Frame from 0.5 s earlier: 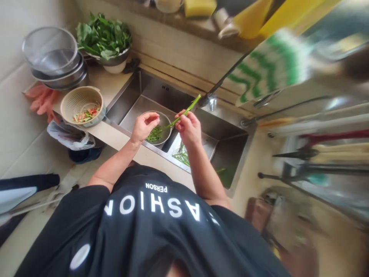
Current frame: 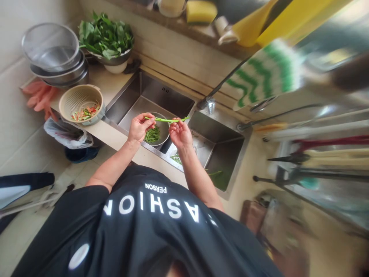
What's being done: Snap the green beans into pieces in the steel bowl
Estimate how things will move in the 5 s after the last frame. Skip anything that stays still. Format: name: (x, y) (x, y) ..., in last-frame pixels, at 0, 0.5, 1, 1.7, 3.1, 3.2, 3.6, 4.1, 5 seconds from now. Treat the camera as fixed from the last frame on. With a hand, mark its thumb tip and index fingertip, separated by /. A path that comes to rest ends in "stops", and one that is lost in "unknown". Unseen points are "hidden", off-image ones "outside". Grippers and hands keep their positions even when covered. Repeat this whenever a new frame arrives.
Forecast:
long green bean: (168, 121) (164, 122) (159, 125) (161, 129) (164, 134) (164, 134) (167, 137) (165, 136) (163, 124)
left hand: (155, 119)/(152, 117) (165, 126)/(162, 123) (161, 128)/(160, 126) (161, 129)/(160, 127) (162, 131)/(162, 131) (162, 131)/(162, 131) (166, 129)/(163, 127) stops
right hand: (180, 118)/(178, 121) (163, 128)/(161, 129) (160, 129)/(157, 131) (163, 129)/(159, 132) (163, 129)/(161, 131) (164, 128)/(161, 131) (165, 129)/(163, 131) (167, 128)/(162, 130) (164, 130)/(161, 130)

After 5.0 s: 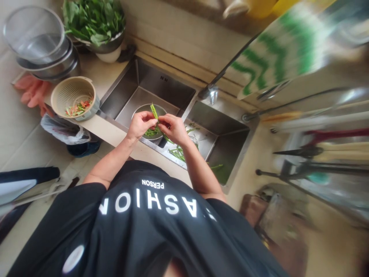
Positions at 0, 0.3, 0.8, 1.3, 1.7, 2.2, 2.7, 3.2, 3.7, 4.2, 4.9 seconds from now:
long green bean: (156, 118) (155, 117) (155, 118) (158, 119) (158, 120) (158, 119) (167, 125) (166, 115) (166, 111) (175, 113) (161, 112)
left hand: (159, 121)/(156, 119) (158, 122)/(155, 120) (157, 123)/(156, 120) (160, 124)/(157, 122) (159, 121)/(155, 121) (160, 119)/(156, 118) (158, 119)/(154, 117) (157, 121)/(158, 121) (158, 117)/(157, 121) (151, 117)/(154, 117) (159, 119)/(160, 118)
right hand: (158, 124)/(155, 123) (158, 123)/(154, 123) (159, 122)/(156, 123) (159, 119)/(157, 122) (160, 119)/(160, 125) (158, 120)/(160, 125) (166, 110)/(169, 116) (161, 121)/(161, 123) (158, 116)/(159, 121) (173, 106)/(169, 107) (162, 114)/(159, 111)

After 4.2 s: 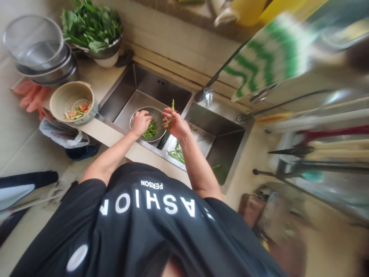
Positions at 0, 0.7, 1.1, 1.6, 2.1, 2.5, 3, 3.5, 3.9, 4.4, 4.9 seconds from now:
long green bean: (172, 115) (159, 115) (156, 116) (169, 116) (162, 124) (159, 122) (165, 123) (158, 118) (156, 117) stops
left hand: (150, 120)/(152, 120) (157, 121)/(158, 121) (156, 123)/(155, 124) (148, 119)/(148, 123) (156, 122)/(157, 125) (158, 121)/(157, 122) (153, 119)/(154, 118) (157, 119)/(155, 119) (157, 118)/(154, 116) (156, 119)/(153, 117) (156, 121)/(153, 118)
right hand: (170, 109)/(166, 110) (160, 117)/(157, 114) (159, 124)/(164, 130) (172, 122)/(170, 127) (165, 126)/(163, 126) (158, 119)/(160, 128) (167, 110)/(165, 113) (157, 123)/(153, 122) (157, 124)/(154, 122) (157, 123)/(155, 126) (156, 124)/(153, 125)

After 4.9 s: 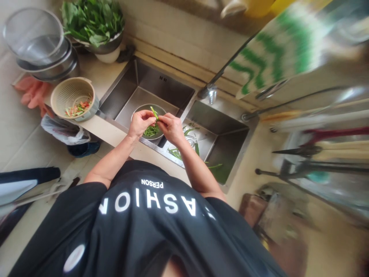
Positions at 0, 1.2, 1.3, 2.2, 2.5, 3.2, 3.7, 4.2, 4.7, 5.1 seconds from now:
long green bean: (156, 115) (155, 117) (155, 118) (160, 119) (159, 117) (153, 118) (161, 124) (158, 126) (155, 117) (160, 112)
left hand: (157, 119)/(154, 116) (156, 122)/(155, 119) (156, 122)/(154, 119) (161, 125)/(157, 121) (158, 125)/(157, 123) (155, 126)/(154, 122) (160, 133)/(157, 128) (160, 138)/(158, 132) (156, 129)/(155, 124) (154, 119)/(151, 115)
right hand: (157, 121)/(154, 123) (159, 121)/(155, 123) (158, 122)/(155, 124) (159, 116)/(158, 120) (158, 116)/(157, 121) (157, 127)/(155, 130) (162, 135)/(159, 135) (162, 137)/(158, 139) (157, 126)/(155, 128) (160, 115)/(157, 119)

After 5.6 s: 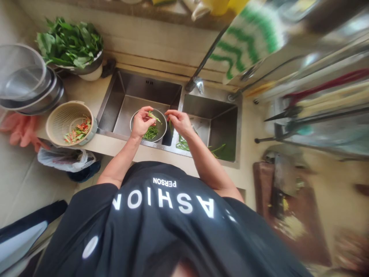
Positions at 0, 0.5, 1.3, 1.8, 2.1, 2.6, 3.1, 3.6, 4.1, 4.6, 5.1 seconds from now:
long green bean: (169, 119) (166, 113) (160, 117) (161, 118) (160, 118) (160, 121) (169, 118) (158, 108) (159, 106) (154, 110) (155, 112)
left hand: (157, 120)/(153, 111) (161, 120)/(160, 120) (148, 120)/(150, 121) (153, 117)/(154, 118) (158, 118)/(158, 116) (156, 125)/(156, 125) (149, 120)/(152, 121) (161, 115)/(159, 115) (159, 115)/(158, 113) (158, 115)/(159, 115) (159, 118)/(159, 117)
right hand: (169, 115)/(165, 115) (164, 119)/(161, 123) (156, 124)/(155, 125) (167, 121)/(163, 117) (162, 119)/(161, 124) (161, 124)/(162, 129) (168, 106)/(168, 109) (164, 104)/(161, 104) (160, 117)/(157, 118) (161, 116)/(157, 119) (161, 119)/(158, 120)

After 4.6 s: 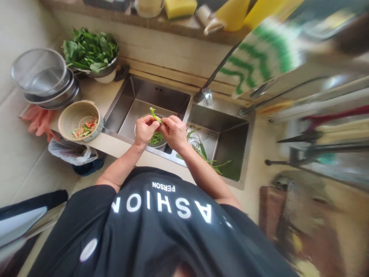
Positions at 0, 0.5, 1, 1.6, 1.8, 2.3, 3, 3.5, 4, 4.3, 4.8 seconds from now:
long green bean: (156, 116) (157, 118) (158, 120) (169, 114) (168, 113) (168, 113) (185, 116) (169, 118) (168, 119) (165, 124) (172, 122)
left hand: (159, 121)/(160, 121) (160, 125)/(160, 124) (159, 125)/(160, 125) (165, 128)/(162, 123) (164, 128)/(162, 124) (162, 127)/(161, 126) (150, 120)/(146, 120) (160, 127)/(158, 125) (164, 130)/(160, 125) (162, 129)/(157, 124) (151, 127)/(150, 123)
right hand: (161, 123)/(158, 125) (162, 126)/(159, 126) (162, 126)/(159, 127) (165, 120)/(162, 122) (163, 122)/(161, 123) (162, 122)/(161, 125) (182, 112)/(183, 116) (166, 129)/(162, 129) (164, 130)/(161, 133) (164, 130)/(161, 131) (173, 123)/(172, 126)

